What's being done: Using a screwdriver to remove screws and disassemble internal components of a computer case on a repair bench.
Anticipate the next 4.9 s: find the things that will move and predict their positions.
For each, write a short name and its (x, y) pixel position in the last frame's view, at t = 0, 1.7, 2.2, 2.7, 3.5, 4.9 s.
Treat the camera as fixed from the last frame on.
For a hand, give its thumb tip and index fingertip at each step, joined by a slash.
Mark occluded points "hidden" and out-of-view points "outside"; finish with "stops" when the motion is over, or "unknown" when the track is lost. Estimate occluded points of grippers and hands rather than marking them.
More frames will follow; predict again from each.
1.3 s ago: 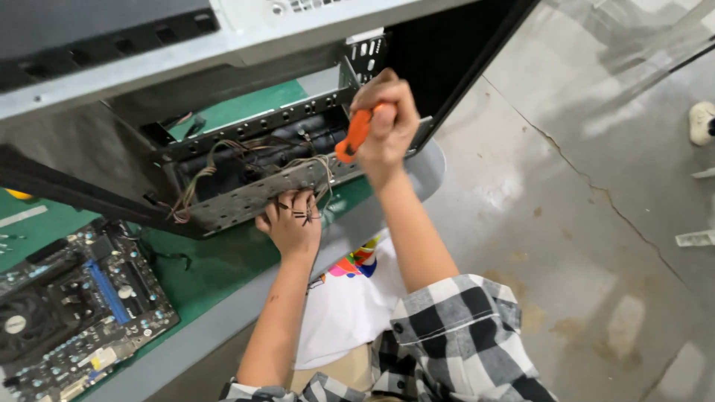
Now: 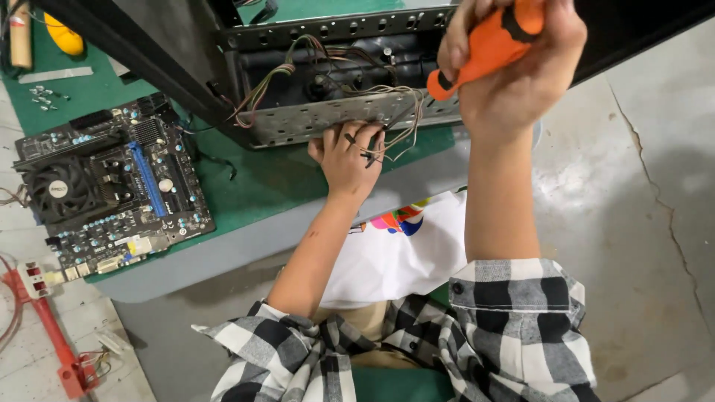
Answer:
orange-handled screwdriver: (480, 54) (474, 59) (502, 89) (500, 99) (483, 99) (484, 95)
left hand: (379, 131)/(379, 129) (372, 134)/(377, 133) (377, 135)/(366, 152) (373, 134)/(366, 144) (371, 133)/(370, 129) (376, 138)/(375, 129)
right hand: (554, 4)/(478, 20) (542, 28)/(470, 37) (532, 110)/(508, 60) (567, 100)/(513, 87) (549, 60)/(478, 63) (559, 51)/(498, 55)

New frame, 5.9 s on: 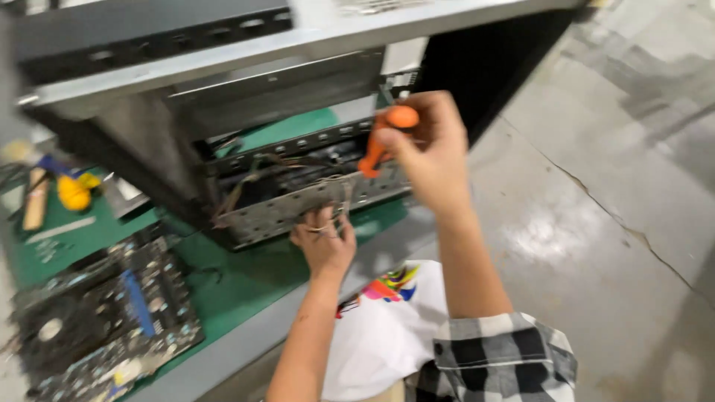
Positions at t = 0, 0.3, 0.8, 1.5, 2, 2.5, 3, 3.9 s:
orange-handled screwdriver: (380, 143) (375, 154) (385, 133) (374, 159) (387, 149) (400, 148) (375, 171) hidden
right hand: (374, 135)/(397, 106) (374, 142)/(367, 111) (373, 125)/(370, 105) (391, 129)/(355, 128) (404, 119)/(395, 113) (383, 143)/(407, 115) (406, 170)/(407, 111) unknown

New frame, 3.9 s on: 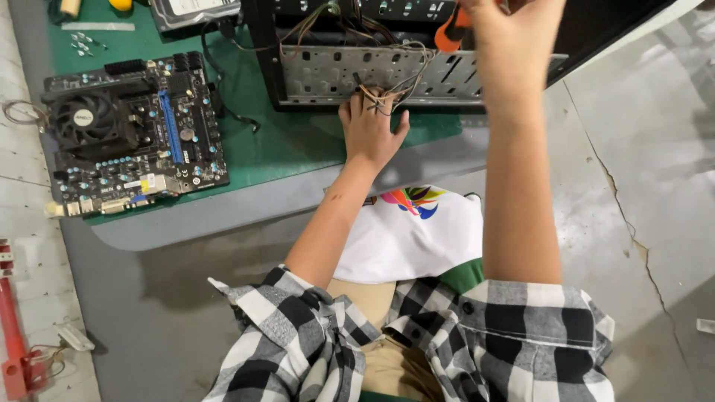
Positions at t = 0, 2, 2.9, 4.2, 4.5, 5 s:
orange-handled screwdriver: hidden hidden (514, 25) (506, 55) (494, 80) (499, 71)
white shirt with colorful print: (409, 234) (374, 249) (398, 261) stops
left hand: (404, 113)/(393, 97) (443, 297)/(442, 269) (377, 122)/(397, 113) (406, 111)/(388, 102) (403, 112)/(384, 103) (396, 112)/(383, 105)

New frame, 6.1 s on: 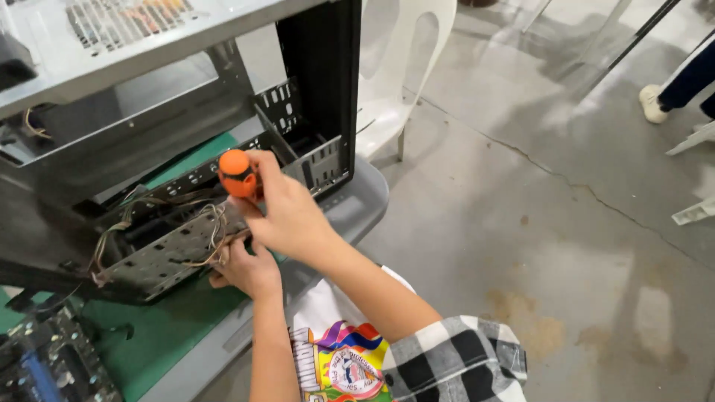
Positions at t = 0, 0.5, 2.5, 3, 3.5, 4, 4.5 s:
orange-handled screwdriver: (239, 180) (244, 182) (411, 223) (420, 222) (397, 234) (444, 190) (373, 170)
right hand: (237, 203)/(243, 161) (242, 204)/(244, 182) (416, 220)/(413, 218) (422, 221)/(419, 218) (416, 224)/(401, 226) (444, 179)/(460, 174) (392, 185)/(410, 154)

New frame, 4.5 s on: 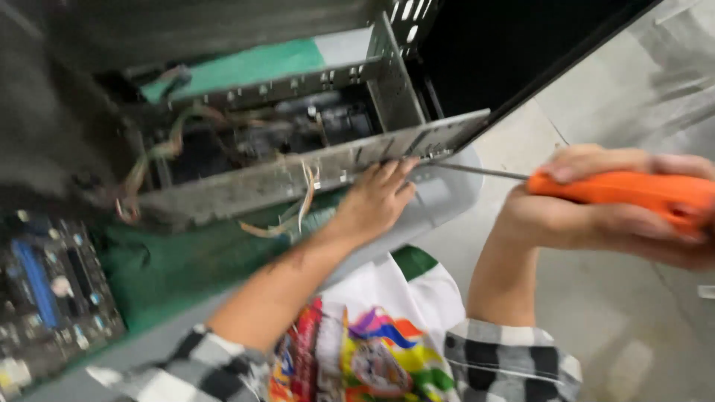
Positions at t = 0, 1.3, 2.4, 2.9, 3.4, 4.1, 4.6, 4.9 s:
orange-handled screwdriver: (609, 192) (563, 79) (568, 143) (555, 104) (543, 122) (521, 110) (507, 109) (512, 115)
left hand: (403, 197)/(409, 193) (419, 181)/(410, 196) (464, 131)/(462, 98) (465, 170)/(448, 120) (492, 150)/(503, 110) (471, 134)/(486, 105) (476, 140)/(483, 107) (479, 138)/(483, 102)
right hand: (660, 235)/(695, 195) (562, 60)/(627, 52) (628, 120)/(589, 101) (583, 82)/(555, 69) (596, 87)/(554, 74) (546, 69)/(552, 37) (556, 70)/(539, 57) (577, 74)/(546, 57)

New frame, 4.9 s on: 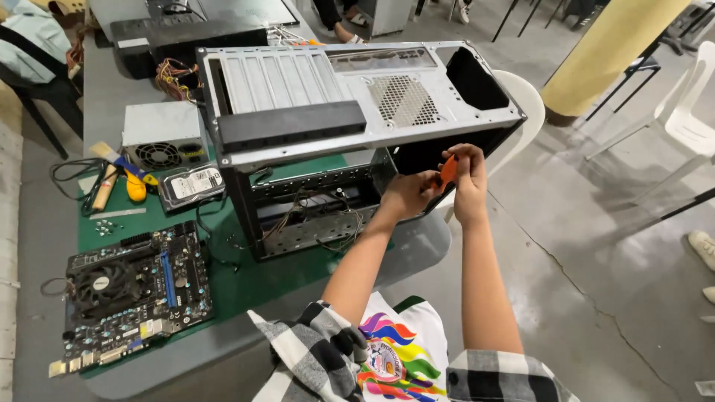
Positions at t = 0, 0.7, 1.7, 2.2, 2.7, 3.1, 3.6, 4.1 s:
orange-handled screwdriver: (446, 173) (447, 175) (423, 172) (436, 168) (442, 167) (452, 178) (446, 177) (454, 168)
left hand: (439, 191)/(440, 176) (443, 197)/(439, 181) (433, 197)/(426, 189) (430, 194)/(434, 189) (428, 192)/(434, 181) stops
right hand: (466, 156)/(456, 151) (461, 156)/(465, 155) (406, 176)/(437, 168) (438, 170)/(445, 148) (446, 157)/(446, 146) (473, 161)/(457, 154) (473, 157)/(442, 163) (448, 157)/(457, 149)

